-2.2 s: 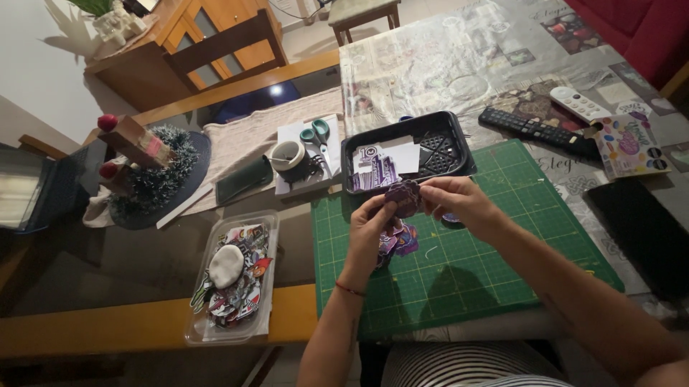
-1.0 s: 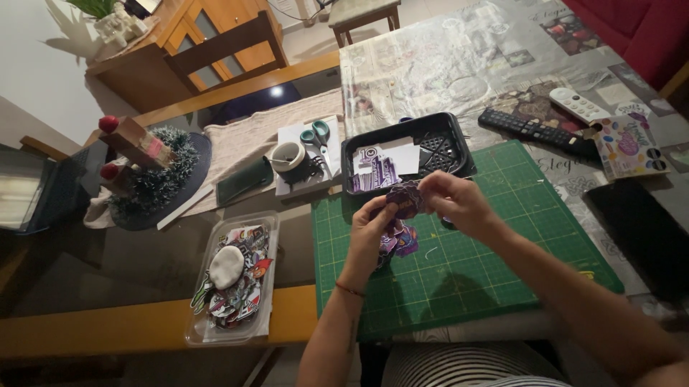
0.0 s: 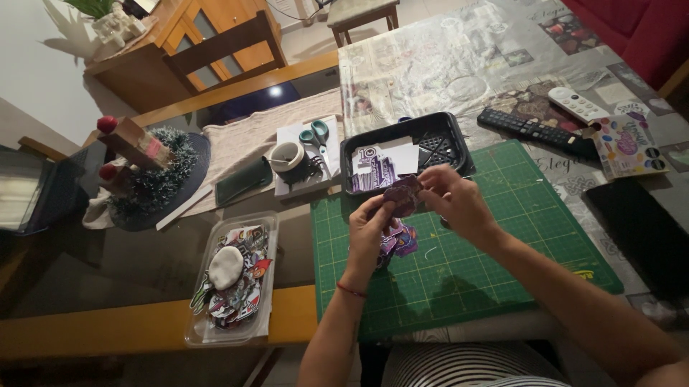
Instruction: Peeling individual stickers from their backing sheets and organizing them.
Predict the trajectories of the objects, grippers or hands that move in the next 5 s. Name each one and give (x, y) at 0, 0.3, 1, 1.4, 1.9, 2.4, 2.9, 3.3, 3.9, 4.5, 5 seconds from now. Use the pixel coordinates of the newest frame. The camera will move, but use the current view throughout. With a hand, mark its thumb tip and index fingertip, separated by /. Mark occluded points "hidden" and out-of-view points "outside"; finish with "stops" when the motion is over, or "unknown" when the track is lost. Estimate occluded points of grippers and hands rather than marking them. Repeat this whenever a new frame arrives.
stack of purple stickers: (403, 197) (404, 196) (401, 201) (411, 205) (411, 203) (410, 205) (414, 206) stops
left hand: (394, 205)/(394, 195) (393, 204)/(394, 196) (393, 204)/(394, 197) (401, 208)/(404, 201) (400, 211)/(403, 200) (402, 211)/(403, 206) (403, 210)/(411, 197) (401, 211)/(413, 201) (401, 211)/(407, 201) stops
right hand: (421, 195)/(419, 179) (421, 196)/(424, 174) (417, 203)/(405, 191) (423, 205)/(424, 203) (422, 204)/(423, 202) (426, 204)/(412, 191) (424, 203)/(421, 199) (425, 205)/(424, 202) (422, 205)/(426, 205) (420, 202)/(418, 202) (431, 197)/(431, 197)

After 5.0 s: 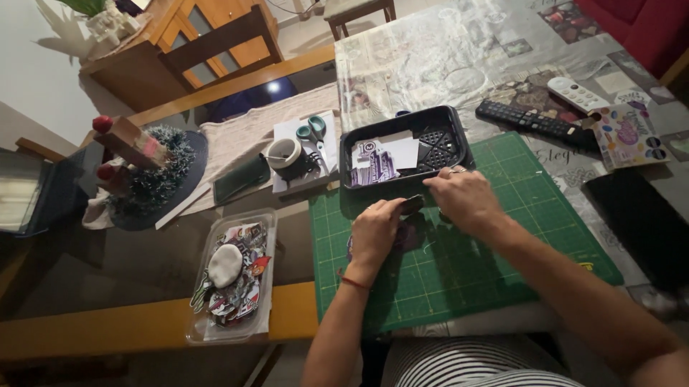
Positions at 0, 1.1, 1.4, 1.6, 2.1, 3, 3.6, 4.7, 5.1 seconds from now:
stack of purple stickers: (411, 204) (447, 177) (451, 198) (452, 200) (447, 203) stops
left hand: (401, 209)/(405, 200) (384, 202)/(390, 190) (378, 204)/(384, 190) (379, 205)/(385, 190) (379, 205)/(384, 191) (419, 220)/(433, 201) (375, 196)/(390, 182) (381, 228)/(373, 210) (376, 219)/(364, 211)
right hand: (429, 191)/(429, 191) (459, 179)/(458, 177) (460, 192)/(456, 193) (456, 196)/(458, 193) (453, 216)/(445, 187) (476, 191)/(471, 178) (438, 190)/(432, 180) (422, 208)/(426, 202) (413, 206)/(411, 202)

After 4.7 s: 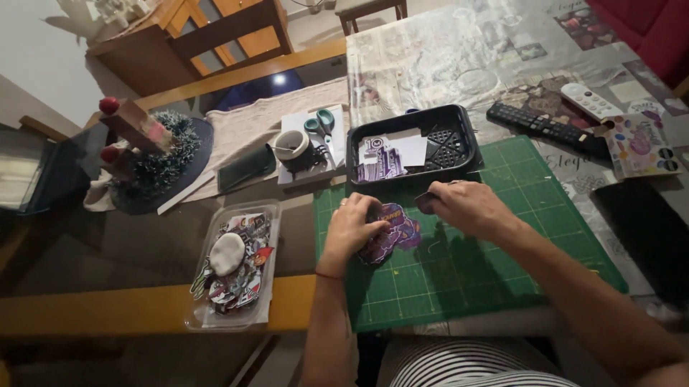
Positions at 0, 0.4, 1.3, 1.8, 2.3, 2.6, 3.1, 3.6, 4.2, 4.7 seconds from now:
small bunch of purple stickers: (426, 201) (417, 202) (421, 193) (413, 192) (421, 207) (417, 187) (419, 191) stops
purple die-cut sticker: (388, 214) (385, 208) (382, 184) (406, 190) (408, 189) (408, 189) hidden hidden hidden hidden
left hand: (388, 226)/(381, 207) (384, 216)/(373, 208) (382, 193)/(383, 187) (402, 205)/(407, 202) (421, 216)/(425, 206) (405, 203)/(409, 197) (413, 208)/(418, 198) (407, 209)/(412, 198) (398, 229)/(391, 211) (401, 216)/(399, 211)
right hand: (432, 208)/(436, 202) (423, 205)/(421, 202) (424, 199)/(423, 191) (420, 198)/(416, 190) (427, 206)/(419, 202) (436, 181)/(433, 176) (426, 193)/(433, 180) (417, 195)/(416, 190) stops

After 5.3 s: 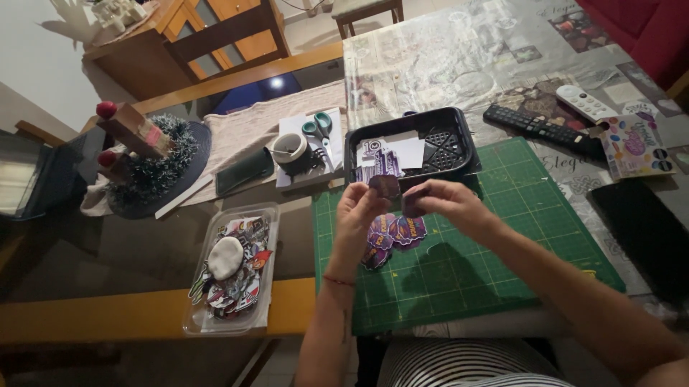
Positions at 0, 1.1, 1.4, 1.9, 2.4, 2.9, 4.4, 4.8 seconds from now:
small bunch of purple stickers: (415, 203) (413, 195) (412, 194) (408, 193) (410, 202) (410, 197) (418, 188) (419, 187)
purple die-cut sticker: hidden hidden hidden hidden hidden hidden (397, 220) (390, 194)
left hand: (376, 189)/(373, 189) (411, 210)/(420, 202) (412, 210)/(421, 202) (403, 213)/(414, 202) (408, 215)/(415, 218) (409, 209)/(415, 215) (394, 221)/(391, 217) (382, 200)/(386, 202)
right hand: (416, 202)/(408, 195) (422, 194)/(416, 173) (418, 198)/(414, 169) (413, 207)/(411, 171) (416, 219)/(403, 183) (419, 198)/(411, 190) (429, 186)/(422, 181) (429, 185)/(422, 180)

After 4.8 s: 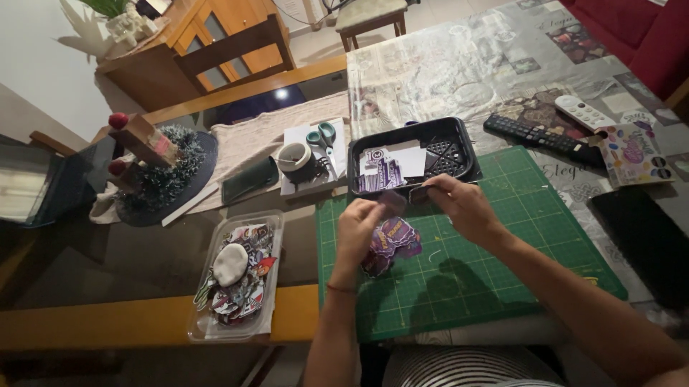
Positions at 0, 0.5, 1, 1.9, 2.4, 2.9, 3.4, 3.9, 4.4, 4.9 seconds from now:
purple die-cut sticker: (392, 202) (380, 195) (409, 199) hidden hidden hidden hidden hidden hidden hidden
purple die-cut sticker: hidden hidden hidden hidden hidden hidden hidden (392, 227) (375, 206) (376, 195)
left hand: (384, 208)/(388, 209) (377, 201)/(386, 202) (402, 213)/(407, 201) (413, 218)/(423, 213) (403, 210)/(412, 206) (406, 215)/(415, 212) (415, 241)/(405, 214) (401, 240)/(390, 220) (372, 200)/(379, 205) (370, 197)/(378, 201)
right hand: (431, 193)/(424, 188) (431, 193)/(423, 188) (426, 199)/(420, 194) (427, 202)/(412, 187) (421, 204)/(413, 184) (421, 201)/(411, 187) (432, 194)/(428, 191) stops

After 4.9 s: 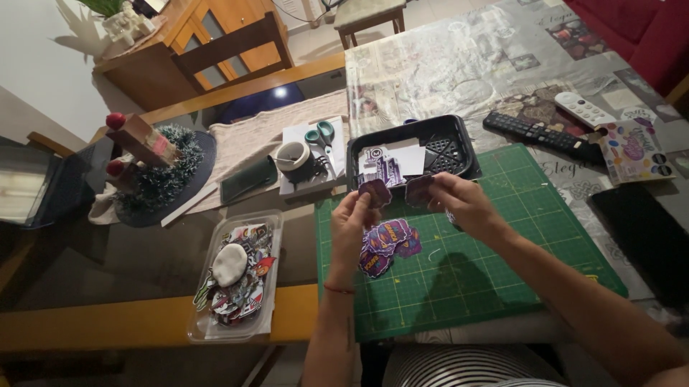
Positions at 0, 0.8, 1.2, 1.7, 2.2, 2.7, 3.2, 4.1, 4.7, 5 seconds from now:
purple die-cut sticker: hidden hidden hidden hidden hidden hidden hidden (387, 220) (373, 207) (375, 204)
left hand: (368, 196)/(377, 200) (407, 217)/(412, 206) (415, 216)/(418, 197) (408, 214)/(418, 202) (411, 214)/(421, 202) (409, 214)/(419, 207) (407, 239)/(394, 213) (387, 214)/(386, 210) (366, 197)/(366, 195) (373, 192)/(373, 193)
right hand: (430, 187)/(420, 187) (423, 194)/(415, 195) (426, 196)/(419, 188) (425, 196)/(421, 186) (424, 200)/(415, 182) (418, 205)/(410, 196) (428, 192)/(422, 192) (426, 188)/(420, 187) (424, 190)/(418, 187) (419, 193)/(410, 199)

